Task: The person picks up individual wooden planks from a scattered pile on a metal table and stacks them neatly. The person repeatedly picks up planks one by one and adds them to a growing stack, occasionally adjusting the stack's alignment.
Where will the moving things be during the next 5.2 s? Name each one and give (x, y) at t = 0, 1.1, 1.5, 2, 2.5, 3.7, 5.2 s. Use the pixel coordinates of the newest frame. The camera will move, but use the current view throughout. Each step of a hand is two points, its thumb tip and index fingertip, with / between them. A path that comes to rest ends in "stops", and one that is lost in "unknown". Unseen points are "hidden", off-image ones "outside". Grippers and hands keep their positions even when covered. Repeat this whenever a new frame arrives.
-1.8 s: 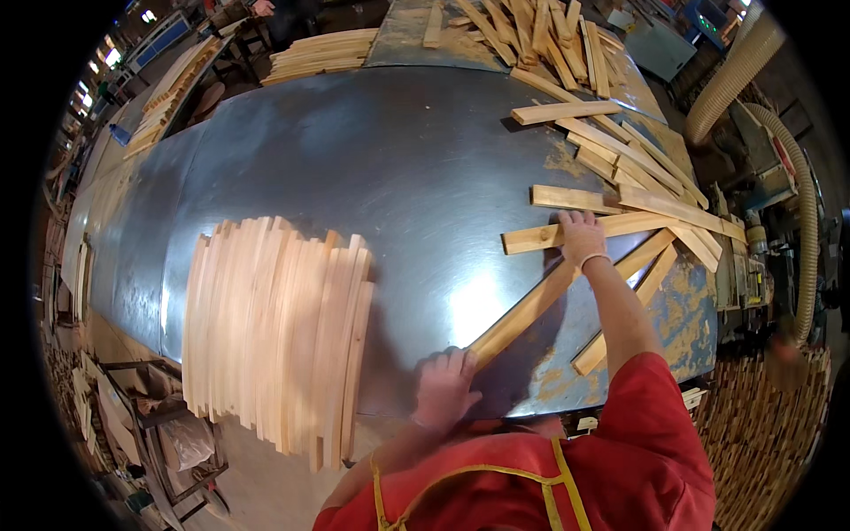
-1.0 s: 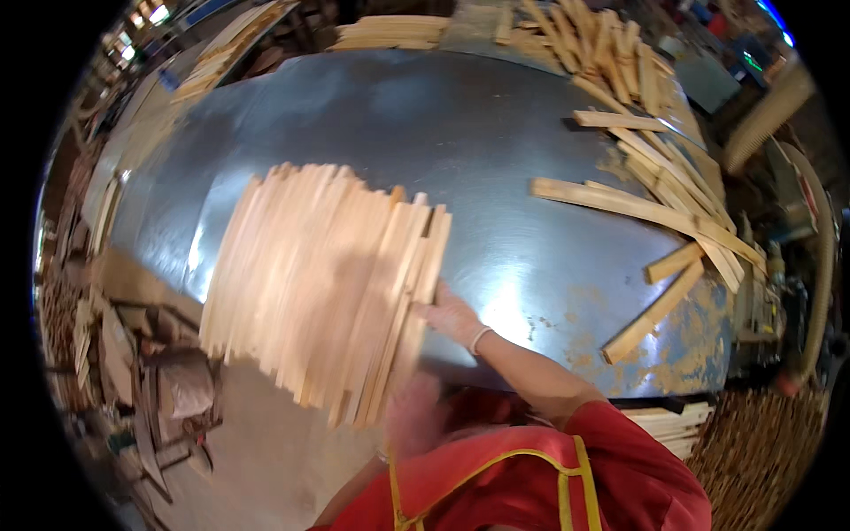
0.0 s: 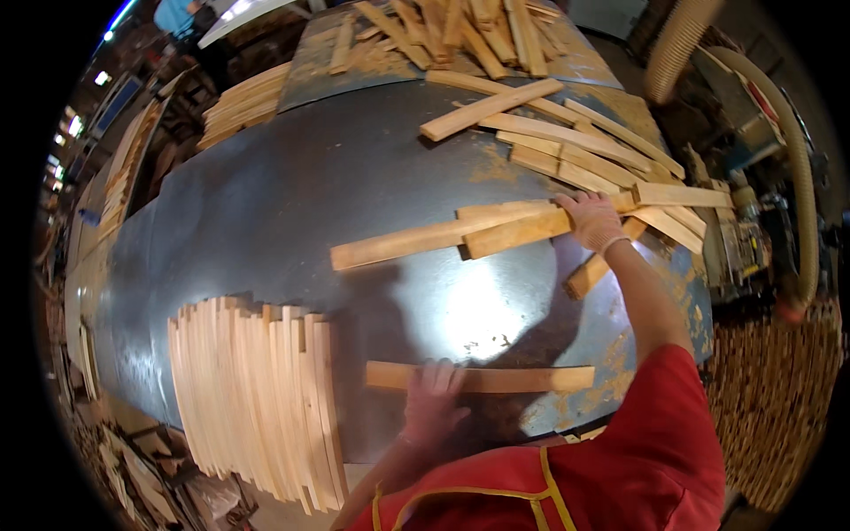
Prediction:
wooden plank: (478, 380) (328, 420) (328, 420) hidden hidden hidden hidden
wooden plank: (551, 223) (368, 348) (401, 217) (350, 412) (350, 412) hidden hidden
wooden plank: (438, 235) (438, 235) (438, 235) (342, 305) (323, 440) (316, 447) hidden
wooden plank: hidden (497, 285) (497, 285) (505, 270) (387, 381) (356, 406) hidden
bundle of wooden planks: (290, 402) (290, 402) (290, 402) (290, 402) (290, 402) (317, 425) (235, 393)
left hand: (466, 407)/(464, 367) (382, 454)/(385, 433) (408, 407)/(379, 382) (439, 387)/(424, 368) (389, 475)/(376, 455) (308, 500)/(310, 491) (237, 456)/(243, 448)
right hand: (570, 223)/(558, 200) (367, 379)/(361, 373) (409, 321)/(402, 293) (488, 298)/(467, 263) (381, 337)/(392, 343) (382, 427)/(381, 401) (281, 395)/(293, 385)

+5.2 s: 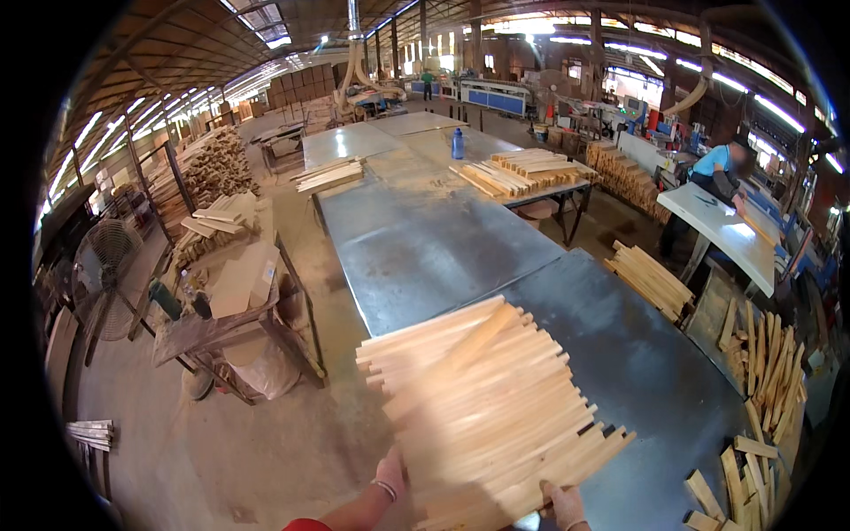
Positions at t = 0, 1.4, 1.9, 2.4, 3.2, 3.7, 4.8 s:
bundle of wooden planks: (511, 445) (655, 318) (514, 438) (515, 437) (507, 436) stops
wooden plank: hidden hidden hidden (680, 528) (610, 474) (504, 415) (460, 440)
wooden plank: hidden hidden outside outside (583, 472) (513, 475) (513, 475)
wooden plank: hidden hidden hidden hidden outside (579, 507) (526, 472)
left hand: (401, 447)/(411, 450) (605, 330)/(605, 287) (445, 415)/(464, 406) (451, 485)/(468, 457) (525, 521)/(546, 496) (455, 457)/(461, 430) outside
right hand: (545, 488)/(548, 488) (696, 368)/(718, 348) (516, 507)/(540, 489) (511, 481)/(537, 475) outside/(576, 527) (605, 479)/(603, 476) outside

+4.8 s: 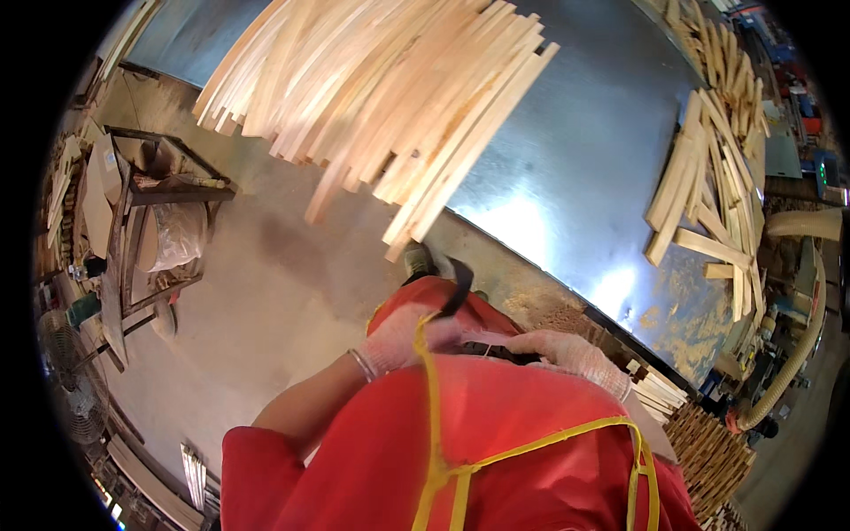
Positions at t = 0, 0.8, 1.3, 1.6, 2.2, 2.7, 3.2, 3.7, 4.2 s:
left hand: (454, 337)/(457, 333) (613, 390)/(570, 415) (597, 360)/(553, 364) (548, 332)/(498, 345) (466, 452)/(486, 454) (531, 395)/(526, 385) (532, 421)/(532, 402) (555, 308)/(566, 291) (571, 318)/(567, 307)
right hand: (520, 373)/(505, 342) (567, 448)/(555, 413) (521, 446)/(524, 400) (491, 409)/(505, 366) (514, 402)/(514, 393) (571, 405)/(568, 393) (580, 393)/(579, 378) (649, 350)/(635, 328) (617, 271)/(595, 252)

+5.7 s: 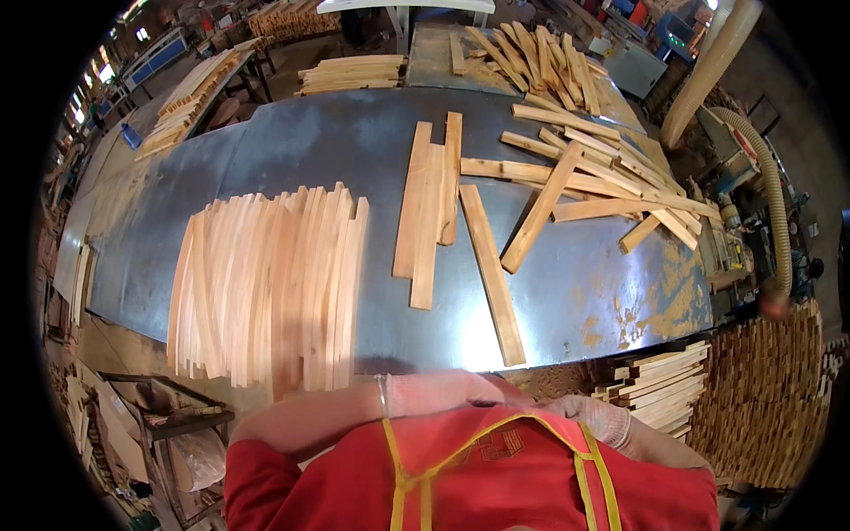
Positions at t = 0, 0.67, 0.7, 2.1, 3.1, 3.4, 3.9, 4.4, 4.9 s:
wooden plank: (410, 199) (410, 199) (410, 199) (387, 298) (355, 289) (355, 289) hidden hidden hidden
wooden plank: (428, 226) (428, 226) (428, 226) (412, 274) (368, 293) (368, 293) hidden hidden hidden
wooden plank: (450, 179) (450, 179) (450, 179) (450, 179) (458, 96) (437, 169) stops
wooden plank: (493, 272) (493, 272) (493, 272) (493, 272) (477, 235) (454, 236) (419, 268) (388, 291) (376, 291)
wooden plank: hidden hidden hidden hidden (518, 124) (518, 124) (498, 151) (404, 282) (388, 292)
wooden plank: hidden hidden hidden hidden (604, 175) (571, 174) (567, 203) (567, 203) (556, 212)
left hand: (496, 422)/(501, 416) (510, 383)/(488, 376) (506, 376)/(487, 372) (403, 362)/(407, 341) (465, 327)/(441, 294) (459, 281)/(434, 257) (427, 312)/(411, 286) (412, 308)/(387, 277) (469, 248)/(450, 215)
right hand: (547, 436)/(528, 434) (503, 388)/(497, 370) (501, 389)/(492, 374) (410, 295)/(407, 297) (488, 159)/(489, 141) (526, 194)/(532, 172) (484, 185)/(481, 191) (410, 386)/(404, 370) (541, 236)/(541, 235)

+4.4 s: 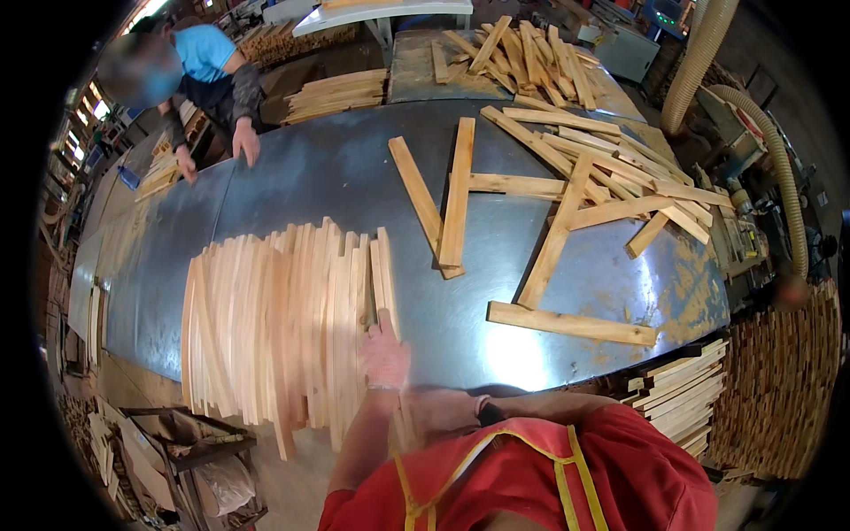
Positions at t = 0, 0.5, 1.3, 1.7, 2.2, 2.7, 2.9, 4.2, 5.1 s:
wooden plank: (422, 202) (422, 202) (422, 202) (430, 223) (655, 289) (638, 307) (606, 277) hidden hidden
wooden plank: (457, 192) (454, 196) (398, 309) (374, 322) hidden hidden hidden hidden hidden
wooden plank: (556, 232) (552, 227) (425, 296) (397, 321) hidden hidden hidden hidden hidden
wooden plank: (571, 325) (571, 325) (571, 325) (571, 325) (590, 330) (575, 344) (503, 335) (397, 350) hidden
wooden plank: hidden hidden hidden hidden (492, 193) (492, 193) (492, 193) (504, 197) (274, 357)
wooden plank: hidden hidden hidden hidden hidden hidden hidden (510, 152) (423, 329)
left hand: (409, 343)/(382, 313) (463, 276)/(439, 244) (428, 417)/(411, 392) (397, 400)/(372, 369) (519, 366)/(527, 330) (532, 402)/(520, 385) (503, 422)/(492, 407) (530, 236)/(526, 238) (293, 426)/(264, 406)
right hand: (413, 422)/(407, 405) (541, 251)/(541, 248) (427, 365)/(431, 347) (467, 288)/(474, 267) (655, 355)/(629, 339) (611, 390)/(600, 372) (587, 366)/(576, 352) (544, 192)/(549, 171) (434, 372)/(433, 367)

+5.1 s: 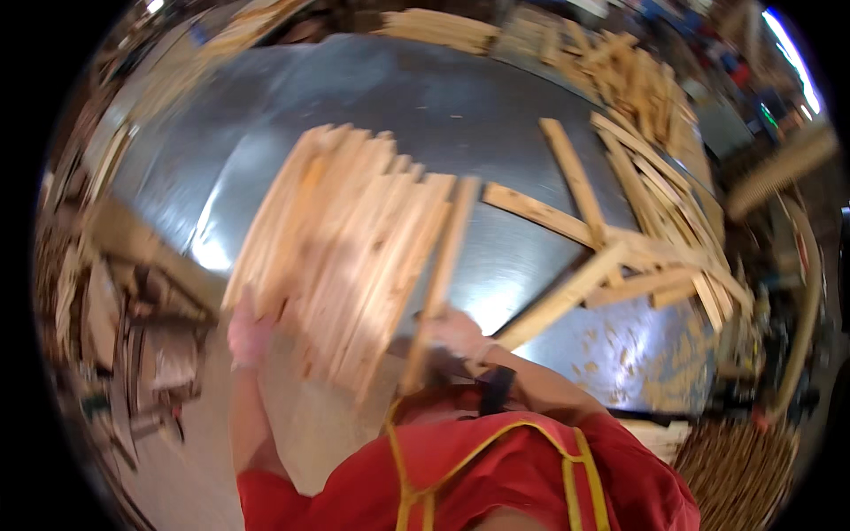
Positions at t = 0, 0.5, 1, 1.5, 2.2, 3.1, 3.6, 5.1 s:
wooden plank: (558, 303) (521, 260) (455, 240) (438, 264) (431, 289) hidden hidden hidden
wooden plank: hidden (601, 209) (529, 189) (463, 260) (444, 291) hidden hidden hidden
wooden plank: (551, 219) (551, 219) (551, 219) (551, 219) (574, 294) (443, 289) (462, 289) hidden
wooden plank: hidden hidden hidden (658, 267) (650, 259) (467, 287) (473, 294) hidden
wooden plank: hidden hidden hidden (640, 305) (640, 305) (640, 305) (632, 318) (650, 424)
left hand: (267, 315)/(247, 282) (490, 353)/(479, 306) (434, 330)/(430, 309) (420, 328)/(412, 303) (518, 333)/(523, 298) (443, 366)/(434, 336) (505, 322)/(510, 286) (428, 354)/(431, 333)
right hand: (433, 324)/(432, 319) (618, 226)/(638, 206) (573, 249)/(585, 211) (434, 355)/(433, 344) (644, 260)/(645, 246) (472, 306)/(473, 284) (589, 328)/(576, 304) (652, 423)/(653, 420)

